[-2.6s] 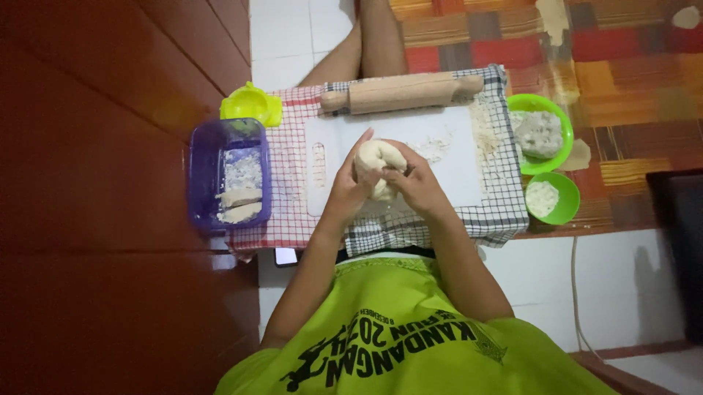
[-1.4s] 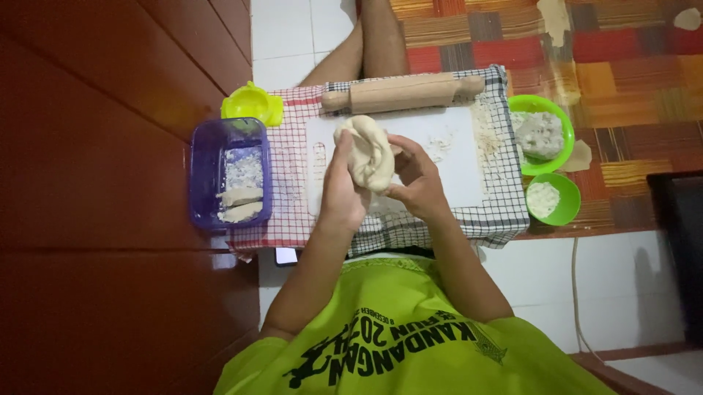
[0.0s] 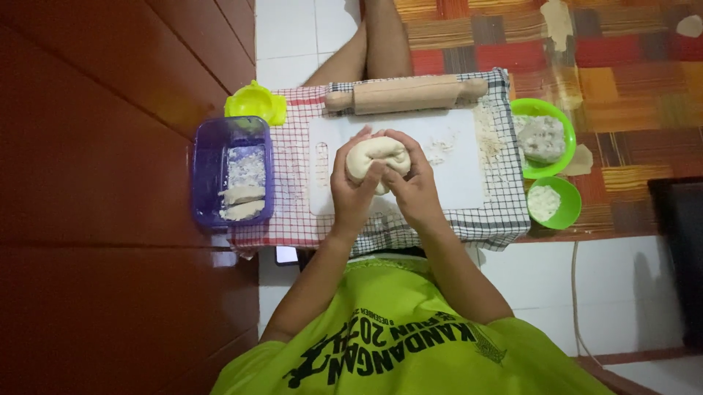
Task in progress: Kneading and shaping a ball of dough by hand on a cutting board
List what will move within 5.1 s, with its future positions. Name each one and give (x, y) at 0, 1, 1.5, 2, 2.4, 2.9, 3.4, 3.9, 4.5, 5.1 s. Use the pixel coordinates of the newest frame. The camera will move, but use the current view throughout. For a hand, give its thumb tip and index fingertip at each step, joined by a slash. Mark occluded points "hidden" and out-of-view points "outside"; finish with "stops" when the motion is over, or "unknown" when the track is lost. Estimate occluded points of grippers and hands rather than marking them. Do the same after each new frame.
ball of white dough: (378, 160) (383, 162) (389, 157) (385, 172) (382, 163) (381, 165) (391, 161) (379, 163) (376, 174) (368, 191)
left hand: (381, 162)/(364, 134) (398, 177)/(368, 137) (395, 166)/(364, 124) (391, 176)/(376, 140) (391, 168)/(374, 130) (392, 183)/(369, 124) (344, 152)/(347, 118) (351, 150)/(368, 157) (347, 156)/(368, 166) (331, 181)/(358, 160)
right hand: (377, 170)/(390, 131) (421, 156)/(404, 118) (394, 154)/(399, 131) (421, 144)/(398, 125) (379, 166)/(382, 139) (391, 161)/(381, 140) (389, 156)/(389, 136) (390, 153)/(406, 120) (416, 134)/(380, 163) (408, 158)/(384, 182)

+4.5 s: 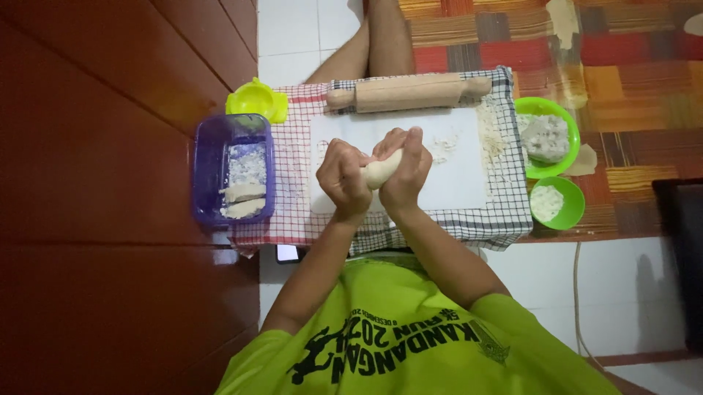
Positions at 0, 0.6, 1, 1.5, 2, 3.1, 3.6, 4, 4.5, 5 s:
ball of white dough: (379, 171) (371, 188) (373, 188) (377, 153) (380, 160) (371, 158) (377, 162) (386, 150) (376, 152) (375, 158)
left hand: (351, 153)/(371, 163) (334, 178)/(361, 157) (330, 143)/(357, 150) (353, 150)/(370, 155) (397, 155)/(380, 157) (339, 143)/(359, 123) (371, 139)/(381, 110) (395, 156)/(380, 118) (375, 145)/(367, 123) (360, 139)/(358, 150)
right hand: (420, 131)/(384, 160) (412, 155)/(387, 179) (397, 142)/(379, 161) (396, 139)/(385, 144) (443, 140)/(441, 132) (380, 150)/(378, 149) (389, 163)/(376, 143) (402, 140)/(403, 140) (375, 151)/(382, 125) (365, 169)/(369, 133)

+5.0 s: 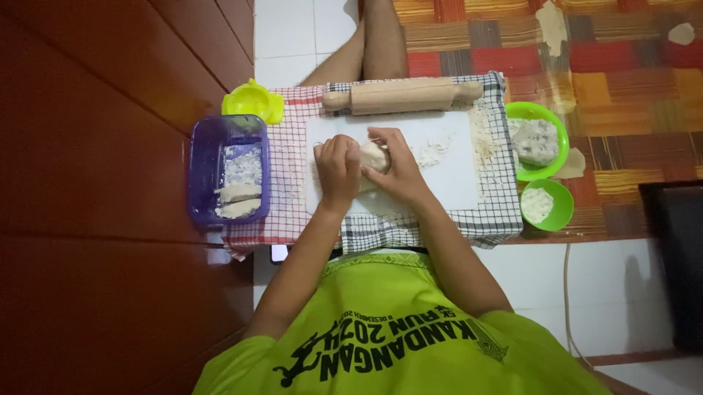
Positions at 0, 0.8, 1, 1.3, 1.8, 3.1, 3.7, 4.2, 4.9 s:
ball of white dough: (372, 159) (366, 148) (367, 150) (366, 158) (374, 166) (362, 140) (377, 166) (375, 168) (377, 179)
left hand: (357, 140)/(356, 151) (336, 129)/(359, 140) (341, 135)/(356, 151) (344, 141)/(356, 143) (359, 144)/(365, 107) (338, 141)/(349, 133) (371, 150)/(380, 152) (357, 151)/(364, 160) (359, 169)/(371, 158)
right hand: (363, 170)/(367, 134) (364, 149)/(365, 127) (379, 128)/(367, 137) (386, 135)/(373, 149) (387, 139)/(362, 118) (367, 146)/(378, 120) (388, 140)/(380, 159) (405, 143)/(378, 139) (393, 151)/(388, 105)

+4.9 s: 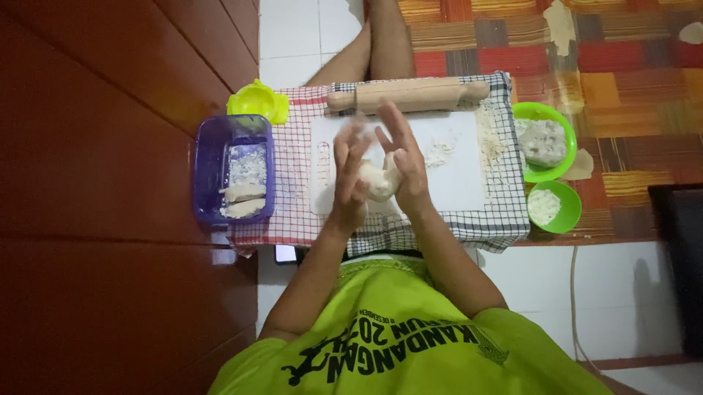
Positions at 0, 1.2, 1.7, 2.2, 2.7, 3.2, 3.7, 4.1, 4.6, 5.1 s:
ball of white dough: (379, 179) (364, 164) (361, 164) (362, 168) (364, 168) (363, 168) (359, 169) (361, 168) (364, 168) (367, 170)
left hand: (361, 169)/(373, 158) (333, 142)/(356, 144) (335, 139)/(355, 146) (347, 144)/(360, 154) (341, 143)/(355, 155) (343, 141)/(364, 144) (336, 143)/(358, 144) (341, 142)/(364, 145) stops
right hand: (395, 152)/(389, 105) (357, 155)/(349, 140) (356, 157)/(347, 140) (355, 165)/(348, 141) (365, 158)/(349, 140) (365, 157)/(363, 125) (393, 155)/(381, 166) (382, 162)/(381, 161) (400, 162)/(391, 169) (419, 157)/(403, 181)

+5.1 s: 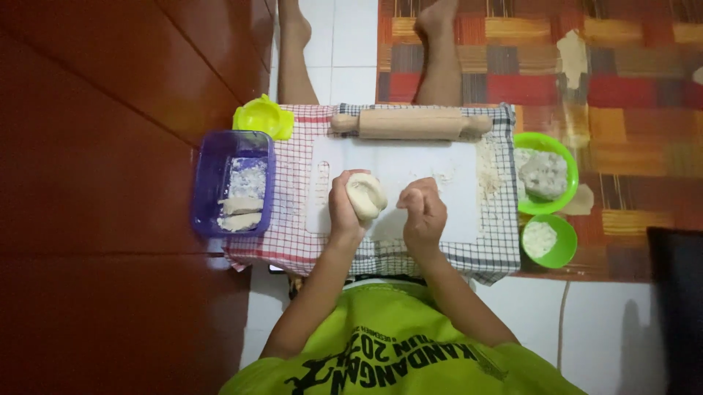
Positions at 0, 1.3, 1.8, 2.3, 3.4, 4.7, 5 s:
ball of white dough: (366, 195) (381, 185) (371, 199) (347, 222) (357, 217) (356, 211) (350, 215)
left hand: (342, 170)/(364, 169) (328, 176)/(345, 157) (339, 167)/(368, 159) (310, 186)/(346, 161) (307, 189)/(354, 168) (300, 178)/(354, 148) (302, 173)/(354, 149)
right hand: (419, 187)/(403, 210) (374, 194)/(395, 160) (364, 185)/(369, 148) (350, 236)/(329, 193) (350, 233)/(338, 185) (358, 237)/(335, 189) (356, 247)/(330, 197)

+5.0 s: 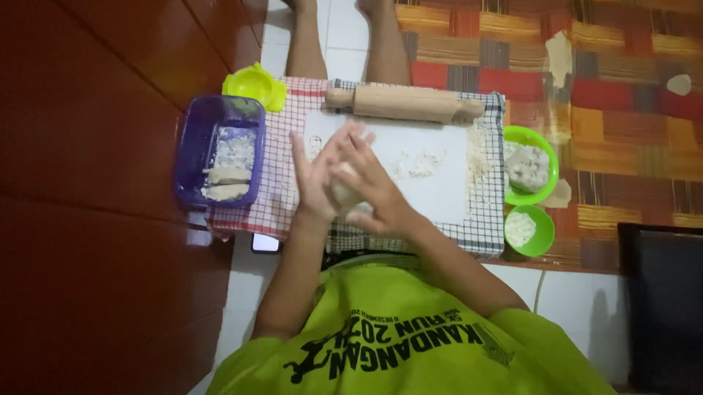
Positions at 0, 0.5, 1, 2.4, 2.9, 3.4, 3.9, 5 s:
ball of white dough: (345, 187) (368, 177) (397, 157) (401, 163) (415, 166) (406, 153) (368, 155) (333, 137)
left hand: (299, 139)/(356, 120) (325, 149)/(372, 147) (349, 149)/(352, 135) (270, 236)/(244, 236) (273, 256)/(273, 254) (386, 160)/(388, 160) (371, 157)/(359, 138) (340, 142)/(317, 123)
right hand: (350, 218)/(328, 163) (373, 169)/(346, 138) (431, 140)/(401, 127) (434, 144)/(399, 131) (452, 148)/(416, 131) (453, 151)/(417, 122) (458, 140)/(423, 125) (347, 238)/(343, 196)

